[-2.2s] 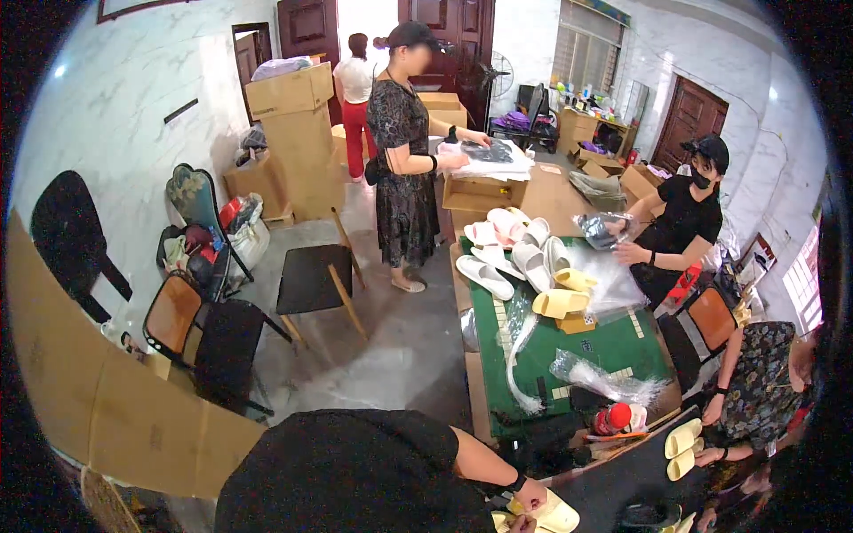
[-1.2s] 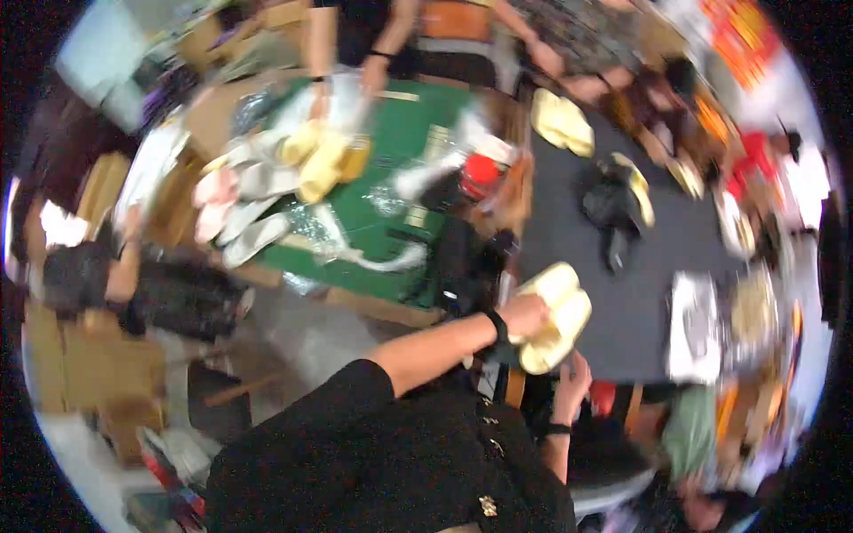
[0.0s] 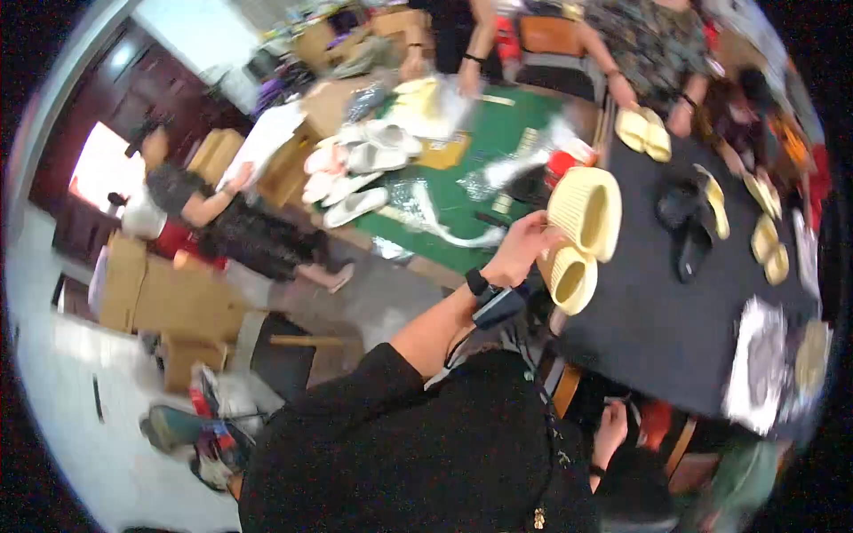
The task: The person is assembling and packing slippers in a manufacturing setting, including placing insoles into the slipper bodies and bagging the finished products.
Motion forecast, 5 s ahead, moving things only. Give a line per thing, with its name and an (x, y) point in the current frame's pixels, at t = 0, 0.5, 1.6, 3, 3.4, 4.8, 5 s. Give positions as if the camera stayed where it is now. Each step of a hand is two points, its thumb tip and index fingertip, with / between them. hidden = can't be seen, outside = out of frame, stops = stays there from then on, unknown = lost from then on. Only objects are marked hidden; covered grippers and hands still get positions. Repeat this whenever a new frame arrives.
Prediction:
pair of yellow slippers: (580, 237) (358, 334) (282, 214) (287, 113) stops
pair of light gray slippers: (764, 362) (764, 362) (764, 362) (764, 362) (762, 367) (645, 329) (645, 329)
clear plastic bag: (762, 360) (762, 360) (762, 360) (762, 360) (764, 363) (653, 327) (653, 327)
left hand: (560, 233)/(563, 222) (389, 324)/(390, 327) (345, 221)/(336, 218) (439, 315)/(442, 317) (445, 313)/(450, 308) (510, 302)/(512, 304) (525, 310)/(531, 313)
right hand: (608, 409)/(612, 403) (598, 381)/(600, 371) (588, 362)/(591, 353) (685, 376)/(700, 372) (743, 378)/(755, 391) (645, 392)/(653, 390) (677, 416)/(686, 418)

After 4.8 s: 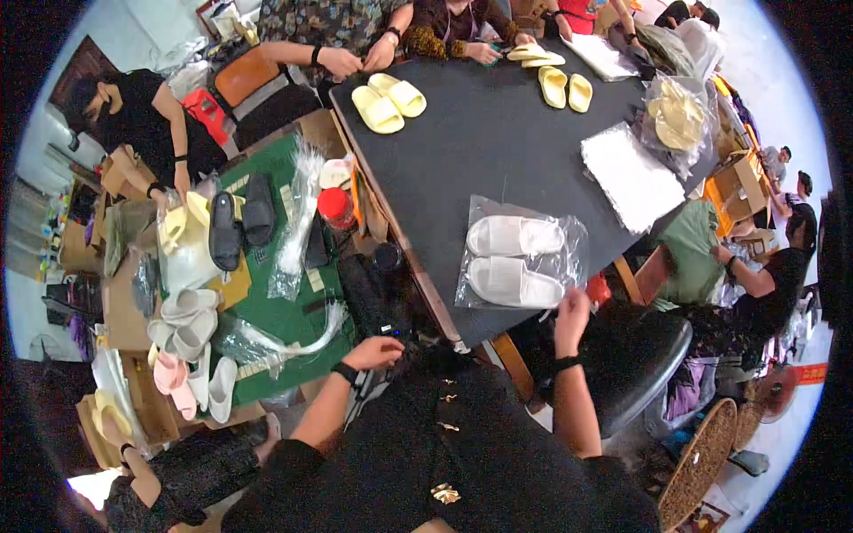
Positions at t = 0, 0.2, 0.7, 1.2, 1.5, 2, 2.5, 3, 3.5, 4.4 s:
pair of light gray slippers: (516, 260) (516, 260) (515, 270) (508, 274) (503, 282) (500, 280) (506, 267) (502, 284) (497, 303) (508, 253)
clear plastic bag: (521, 255) (521, 255) (513, 264) (511, 267) (508, 273) (502, 278) (489, 254) (485, 278) (491, 284) (411, 208)
left hand: (400, 354)/(402, 351) (418, 354)/(424, 348) (448, 305)/(444, 290) (448, 289)/(444, 293) (446, 289)/(448, 290) (448, 267)/(452, 267) (496, 257)/(487, 258) (418, 314)/(407, 315) (441, 253)/(421, 238) (305, 177)/(299, 176)
right hand: (565, 300)/(569, 292) (605, 282)/(613, 274) (584, 273)/(576, 275) (549, 300)/(551, 277) (536, 314)/(548, 274) (545, 301)/(544, 275) (529, 282)/(516, 276) (559, 267)/(555, 256) (537, 315)/(540, 298) (546, 278)/(545, 277)

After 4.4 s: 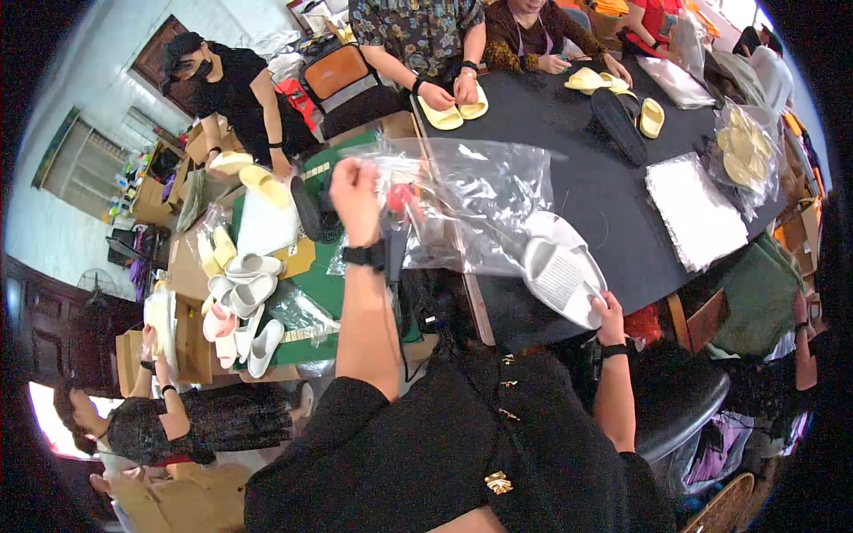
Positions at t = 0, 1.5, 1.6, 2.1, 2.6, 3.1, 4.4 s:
pair of light gray slippers: (562, 269) (539, 264) (539, 264) (539, 264) (539, 264) (544, 261) (533, 273)
clear plastic bag: (460, 203) (682, 194) (693, 205) (685, 201) stops
left hand: (370, 164)/(365, 163) (468, 322)/(466, 314) (467, 323)/(465, 316) (475, 320)/(474, 312) (486, 320)/(487, 315) (510, 272)/(519, 261) (530, 262)/(537, 248)
right hand: (594, 299)/(594, 298) (682, 217)/(705, 208) (686, 230)/(712, 224) (676, 221)/(692, 213) (594, 260)/(597, 252) (619, 280)/(620, 280) (642, 313)/(640, 315)

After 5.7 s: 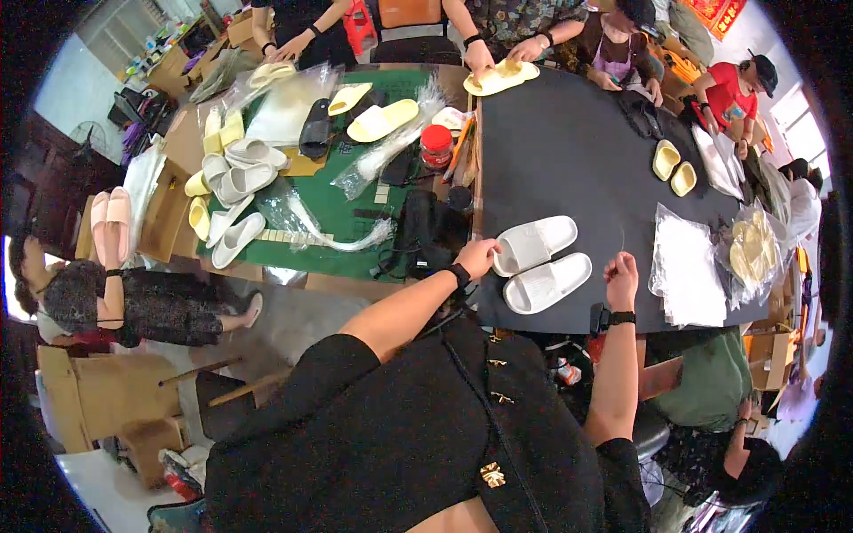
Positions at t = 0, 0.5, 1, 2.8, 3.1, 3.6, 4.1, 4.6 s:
thin plastic tie: (624, 245) (601, 265) (585, 258) (549, 268) stops
left hand: (491, 256)/(497, 252) (488, 257)/(493, 255) (491, 249)/(495, 249) (497, 263)/(494, 262) (499, 289)/(497, 291) (504, 293)/(501, 294) (507, 284)/(504, 285) (505, 287)/(502, 286)
right hand: (620, 253)/(619, 255) (601, 270)/(600, 271) (588, 265)/(586, 265) (553, 277)/(551, 278) (553, 280)/(548, 279) (549, 281)/(544, 277) (554, 284)/(548, 282) (555, 284)/(552, 284)

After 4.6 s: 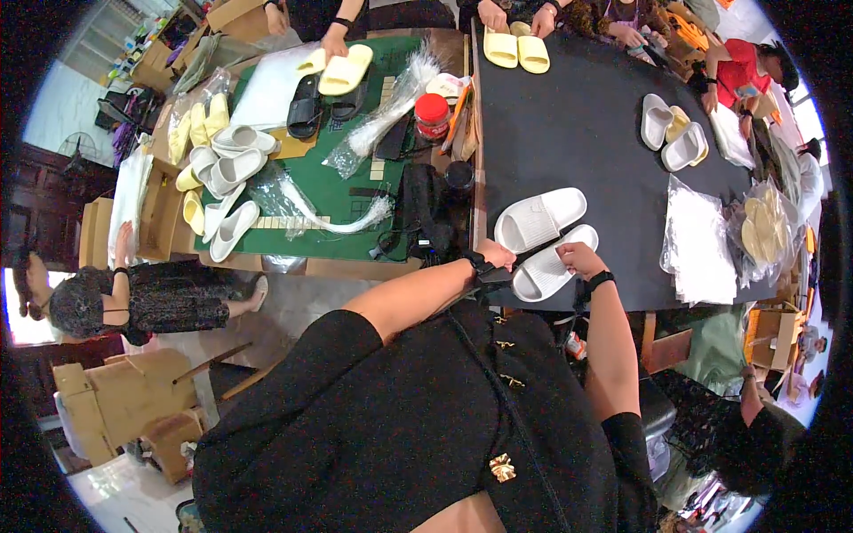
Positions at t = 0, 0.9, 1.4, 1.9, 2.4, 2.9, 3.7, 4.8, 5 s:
thin plastic tie: (554, 248) (553, 248) (554, 248) (554, 247) (554, 247) (552, 250) (518, 261) (519, 246) (520, 243)
left hand: (512, 261)/(509, 261) (502, 258)/(500, 265) (504, 258)/(503, 259) (495, 239)/(493, 234) (500, 266)/(504, 264) (504, 269)/(503, 273) (515, 267)/(513, 270) (508, 238)/(509, 243) (509, 233)/(510, 239)
right hand: (564, 261)/(560, 261) (561, 259)/(557, 259) (561, 260)/(556, 259) (560, 260)/(555, 259) (560, 259)/(555, 258) (559, 262)/(554, 260) (526, 269)/(521, 263) (524, 250)/(524, 251) (525, 247)/(524, 248)

